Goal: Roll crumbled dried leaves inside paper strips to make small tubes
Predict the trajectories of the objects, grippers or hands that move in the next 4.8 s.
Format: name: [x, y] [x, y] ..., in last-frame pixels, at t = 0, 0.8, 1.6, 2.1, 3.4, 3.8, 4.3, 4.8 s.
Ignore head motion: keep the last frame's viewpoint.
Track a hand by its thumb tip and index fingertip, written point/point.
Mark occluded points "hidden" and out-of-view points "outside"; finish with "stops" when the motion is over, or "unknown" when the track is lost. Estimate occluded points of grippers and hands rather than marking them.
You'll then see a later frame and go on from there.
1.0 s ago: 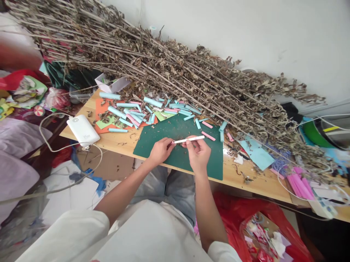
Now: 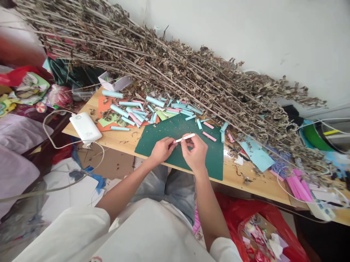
thin white rod: hidden hidden [184, 138] [184, 135] [181, 133] [207, 137] [203, 140] [201, 140]
right hand: [184, 140]/[183, 139] [189, 144]/[189, 141] [179, 141]/[176, 139] [180, 141]/[177, 140] [179, 140]/[177, 139] [195, 139]/[193, 139] [199, 142]/[199, 140] [192, 145]/[188, 143]

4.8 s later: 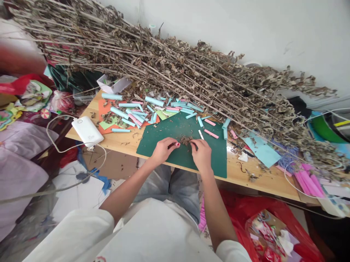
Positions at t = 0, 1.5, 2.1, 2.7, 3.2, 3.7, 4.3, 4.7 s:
right hand: [193, 143]/[189, 141] [185, 142]/[182, 142] [181, 144]/[177, 145] [182, 145]/[178, 145] [181, 145]/[178, 145] [181, 145]/[179, 141] [183, 147]/[181, 145] [181, 148]/[179, 143]

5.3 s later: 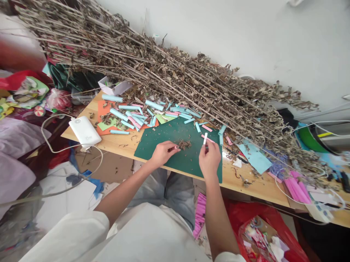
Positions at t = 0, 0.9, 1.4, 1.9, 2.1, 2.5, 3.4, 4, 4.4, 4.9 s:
thin white rod: [205, 140] [184, 145] [183, 142] [183, 144] [185, 142] [186, 143] [191, 142] [198, 142] stops
pinch of dried leaves: hidden hidden hidden hidden hidden hidden hidden [185, 144] [184, 144] [192, 144]
right hand: [202, 146]/[202, 140] [184, 145]/[182, 145] [183, 143]/[181, 143] [183, 145]/[181, 144] [182, 144]/[180, 143] [182, 144]/[180, 143] [193, 142]/[191, 141] [189, 145]/[188, 142] [189, 145]/[185, 144] [194, 143]/[192, 142]

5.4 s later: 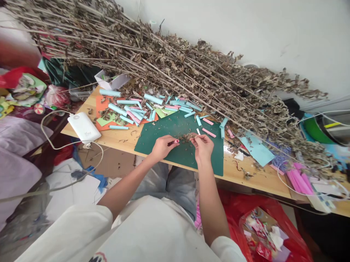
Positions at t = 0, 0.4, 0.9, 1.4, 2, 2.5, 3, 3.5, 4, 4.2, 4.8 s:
pinch of dried leaves: [192, 138] [192, 135] [193, 136] [193, 135] [179, 141] [179, 141] [179, 142] [190, 139] [195, 135] [192, 136] [192, 137]
right hand: [194, 136]/[197, 138] [194, 134]/[194, 135] [196, 132]/[198, 134] [194, 133]/[193, 133] [180, 141]/[177, 142] [180, 143]/[180, 139] [178, 145]/[181, 139] [191, 140]/[191, 138] [196, 137]/[194, 136] stops

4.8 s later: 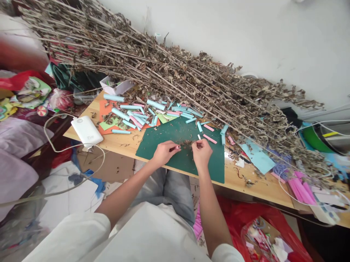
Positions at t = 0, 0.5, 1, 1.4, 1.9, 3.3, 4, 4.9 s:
thin white rod: [200, 138] [200, 138] [200, 138] [200, 138] [200, 138] [200, 138] [200, 148] [193, 143]
pinch of dried leaves: [193, 143] [193, 142] [191, 143] [187, 142] [179, 146] [182, 145] hidden hidden
right hand: [194, 143]/[195, 144] [195, 143]/[194, 140] [194, 142]/[193, 142] [191, 146]/[187, 143] [182, 148]/[178, 148] [187, 145]/[184, 145] [201, 148]/[202, 147] [192, 145]/[190, 145]

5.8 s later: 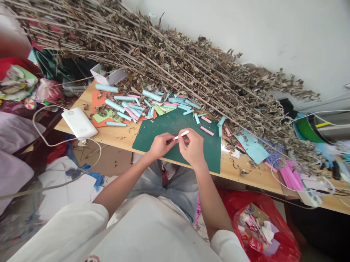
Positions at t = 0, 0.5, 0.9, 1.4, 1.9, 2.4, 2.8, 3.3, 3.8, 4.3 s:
thin white rod: [182, 135] [183, 135] [181, 133] [182, 136] hidden hidden hidden [210, 132] [200, 134] [202, 135]
right hand: [181, 137]/[179, 137] [194, 125]/[187, 140] [184, 123]/[183, 139] [188, 125]/[188, 139] [183, 126]/[183, 139] [190, 124]/[187, 140] [185, 128]/[185, 142] [231, 121]/[213, 136] [193, 132]/[193, 129] [176, 138]/[175, 138]

